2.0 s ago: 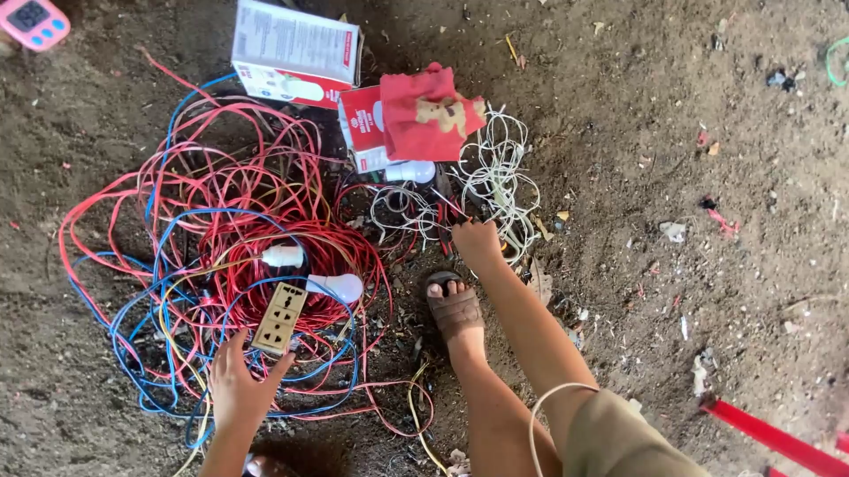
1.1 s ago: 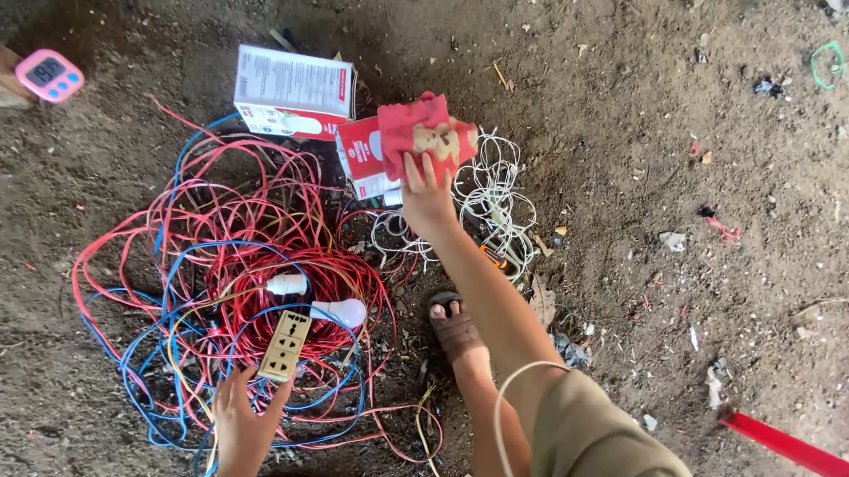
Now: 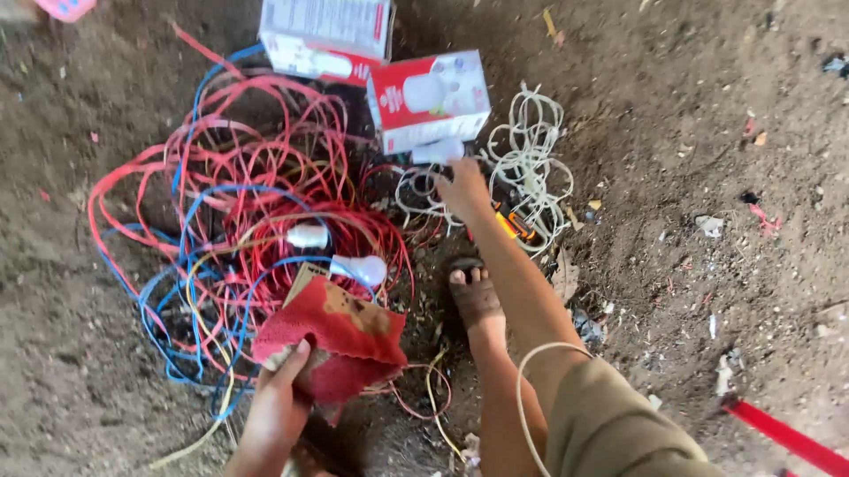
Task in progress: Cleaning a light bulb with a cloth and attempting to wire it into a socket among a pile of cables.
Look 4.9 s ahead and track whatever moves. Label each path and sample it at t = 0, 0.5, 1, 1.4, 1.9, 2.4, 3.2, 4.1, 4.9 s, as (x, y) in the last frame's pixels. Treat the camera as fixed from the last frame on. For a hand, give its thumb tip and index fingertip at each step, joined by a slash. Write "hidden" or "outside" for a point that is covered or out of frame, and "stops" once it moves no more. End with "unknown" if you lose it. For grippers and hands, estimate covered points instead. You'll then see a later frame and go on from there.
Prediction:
red patterned cloth: (334, 344) (313, 381) (309, 366) (293, 370) outside (351, 348) (229, 398) (213, 446) (240, 417)
white LED light bulb: (447, 150) (442, 165) (361, 259) outside outside outside hidden outside outside
white bulb socket: (422, 154) (425, 158) (333, 237) outside outside outside hidden hidden outside
left hand: (300, 348)/(306, 331) (295, 394)/(282, 367) (298, 358)/(284, 339) (285, 389)/(302, 363) (318, 462)/(313, 406) (225, 422)/(230, 360) (301, 424)/(292, 386) (307, 433)/(282, 406) (161, 398)/(206, 377)
right hand: (438, 180)/(449, 164) (455, 180)/(456, 164) (389, 254)/(395, 210) (333, 439)/(285, 400) (309, 398)/(309, 382) (355, 312)/(360, 280) (280, 446)/(225, 424) (254, 455)/(213, 448) (279, 438)/(249, 431)

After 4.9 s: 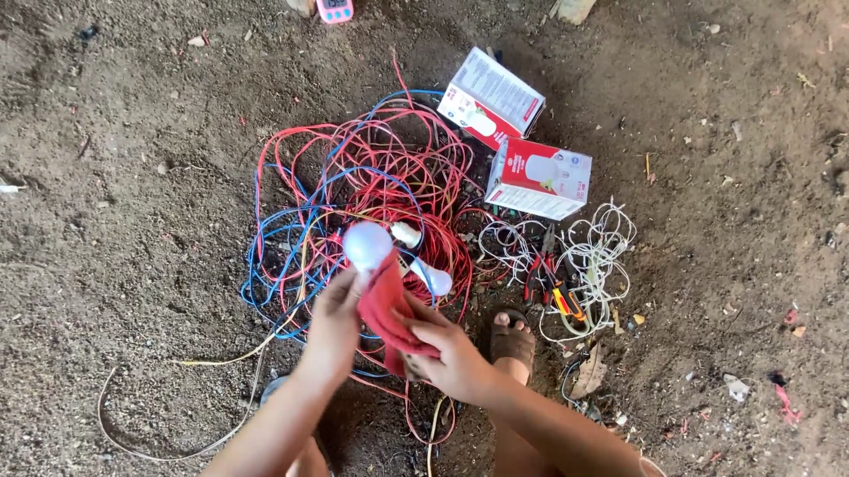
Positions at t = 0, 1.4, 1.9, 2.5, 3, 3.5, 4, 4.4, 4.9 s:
red patterned cloth: (391, 311) (411, 320) (411, 301) (413, 304) (389, 281) (396, 301) (408, 334) (392, 305) (422, 326)
white LED light bulb: (367, 246) (372, 299) (384, 293) (378, 290) (362, 286) (321, 270) (360, 304) (335, 263) (390, 285)
white bulb socket: (362, 280) (392, 343) (405, 329) (398, 327) hidden hidden hidden hidden (381, 345)
left hand: (369, 266)/(390, 272) (349, 295)/(388, 290) (368, 296)/(378, 291) (369, 292)/(389, 266) (391, 285)/(368, 258) (352, 262)/(303, 212) (338, 338)/(349, 288) (357, 286)/(317, 235) (378, 276)/(390, 262)
right hand: (396, 347)/(383, 330) (416, 338)/(405, 306) (415, 332)/(412, 296) (421, 321)/(415, 299) (397, 316)/(386, 284) (389, 338)/(386, 274) (436, 338)/(407, 294) (400, 330)/(394, 277) (434, 299)/(444, 242)

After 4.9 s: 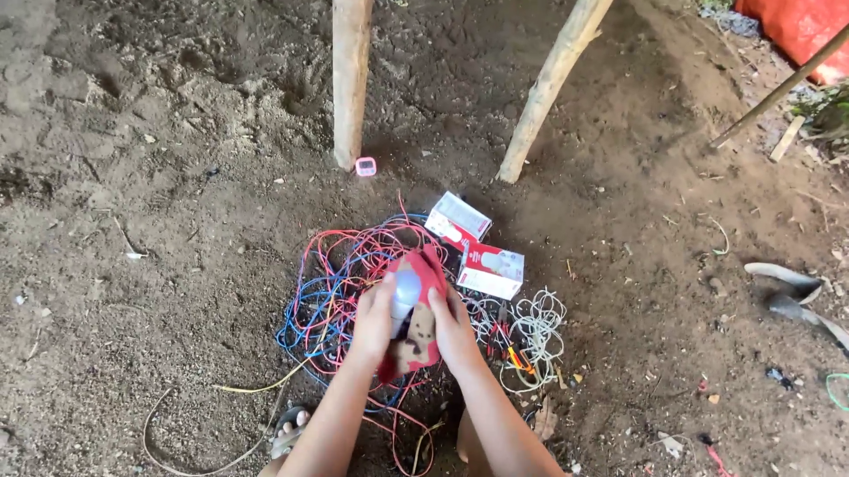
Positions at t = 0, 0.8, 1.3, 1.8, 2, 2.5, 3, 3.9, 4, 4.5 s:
red patterned cloth: (419, 313) (417, 305) (429, 320) (428, 327) (462, 304) (434, 344) (442, 328) stops
white LED light bulb: (405, 289) (406, 315) (402, 299) (393, 294) (367, 294) (418, 311) (436, 301) (448, 291) stops
white bulb socket: (397, 323) hidden hidden (385, 315) (357, 327) (399, 334) (413, 319) (418, 308) stops
left hand: (401, 274)/(405, 285) (397, 287)/(405, 306) (386, 284)/(383, 298) (372, 273)/(384, 289) (348, 278)/(365, 290) (409, 307)/(412, 305) (418, 318)/(412, 297) (425, 320)/(411, 297) (424, 320)/(411, 299) (417, 314)/(412, 310)
right hand: (425, 285)/(433, 276) (428, 289)/(422, 285) (444, 277)/(443, 287) (445, 280)/(430, 300) (497, 271)/(485, 286) (421, 317)/(430, 287) (437, 294)/(447, 281) (445, 292)/(459, 272) stops

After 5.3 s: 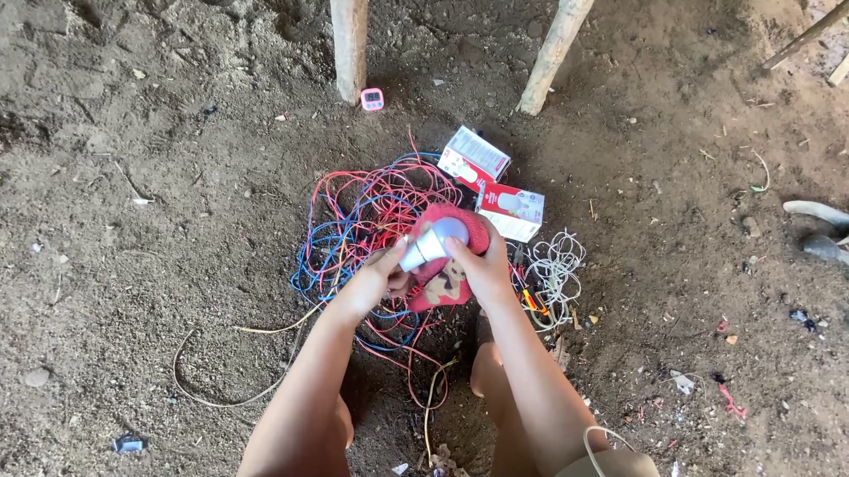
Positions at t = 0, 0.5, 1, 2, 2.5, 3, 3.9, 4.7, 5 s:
left hand: (403, 237)/(411, 273) (427, 277)/(412, 241) (421, 264)/(406, 245) (399, 237)/(412, 280) (422, 266)/(409, 240) (404, 237)/(412, 268) (423, 253)/(418, 263) (438, 281)/(423, 242) (430, 270)/(418, 249)
right hand: (442, 239)/(457, 215) (450, 233)/(473, 212) (444, 232)/(465, 212) (444, 236)/(460, 214) (448, 229)/(470, 213) (446, 236)/(462, 215) (451, 229)/(468, 217) stops

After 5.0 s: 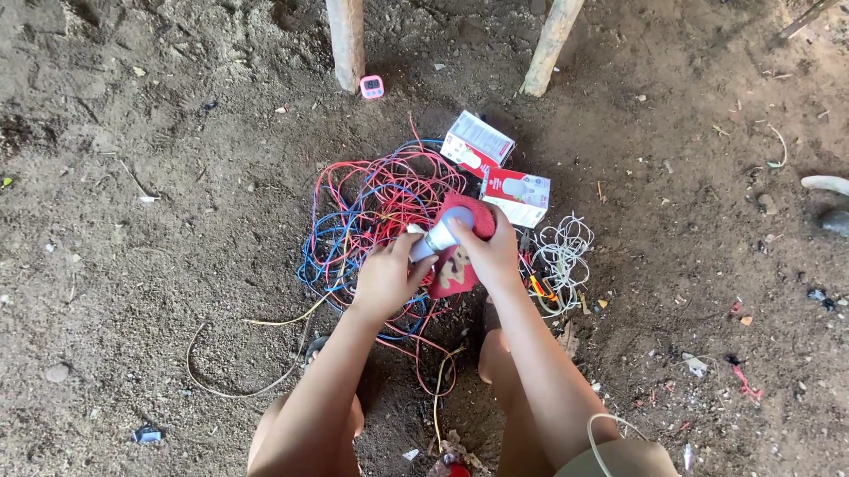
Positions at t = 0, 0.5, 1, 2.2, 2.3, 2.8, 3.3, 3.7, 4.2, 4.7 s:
left hand: (431, 260)/(418, 238) (422, 246)/(428, 260) (410, 235)/(429, 266) (404, 239)/(425, 275) (403, 239)/(429, 263) (402, 233)/(409, 278) (414, 237)/(431, 267) (433, 253)/(427, 251) (431, 252)/(411, 239) (419, 239)/(429, 260)

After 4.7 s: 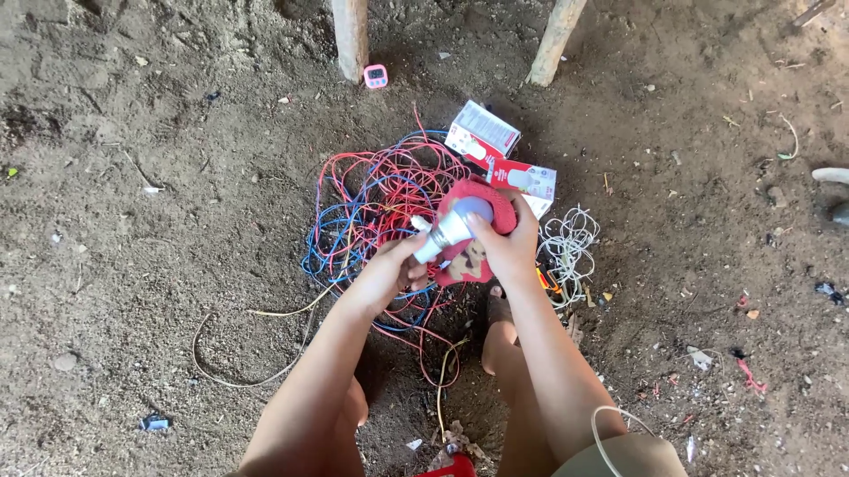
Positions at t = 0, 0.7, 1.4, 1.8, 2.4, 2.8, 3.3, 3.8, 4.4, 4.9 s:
red patterned cloth: (472, 242) (473, 239) (465, 243) (463, 242) (474, 236) (467, 237) (446, 235) (439, 236) (426, 257) (432, 250)
white LED light bulb: (467, 219) (462, 215) (453, 222) (453, 225) (463, 215) (454, 223) (427, 241) (419, 249) (383, 208) (394, 218)
white bulb socket: (428, 248) (426, 237) (419, 250) (413, 256) (423, 238) (380, 224) (399, 231) (394, 229) (346, 205) (357, 207)
left hand: (421, 230)/(432, 252) (442, 271)/(425, 217) (428, 248)/(429, 270) (404, 230)/(423, 281) (434, 251)/(425, 227) (369, 212)/(388, 225) (438, 233)/(412, 230) (432, 232)/(416, 231) (362, 191)/(367, 194) (384, 209)/(377, 203)
right hand: (465, 217)/(485, 199) (463, 211)/(486, 198) (453, 220)/(474, 198) (455, 227)/(473, 200) (463, 210)/(488, 193) (456, 219)/(474, 197) (428, 242)/(436, 214) (420, 251)/(429, 210) (418, 238)/(423, 223) (449, 206)/(458, 202)

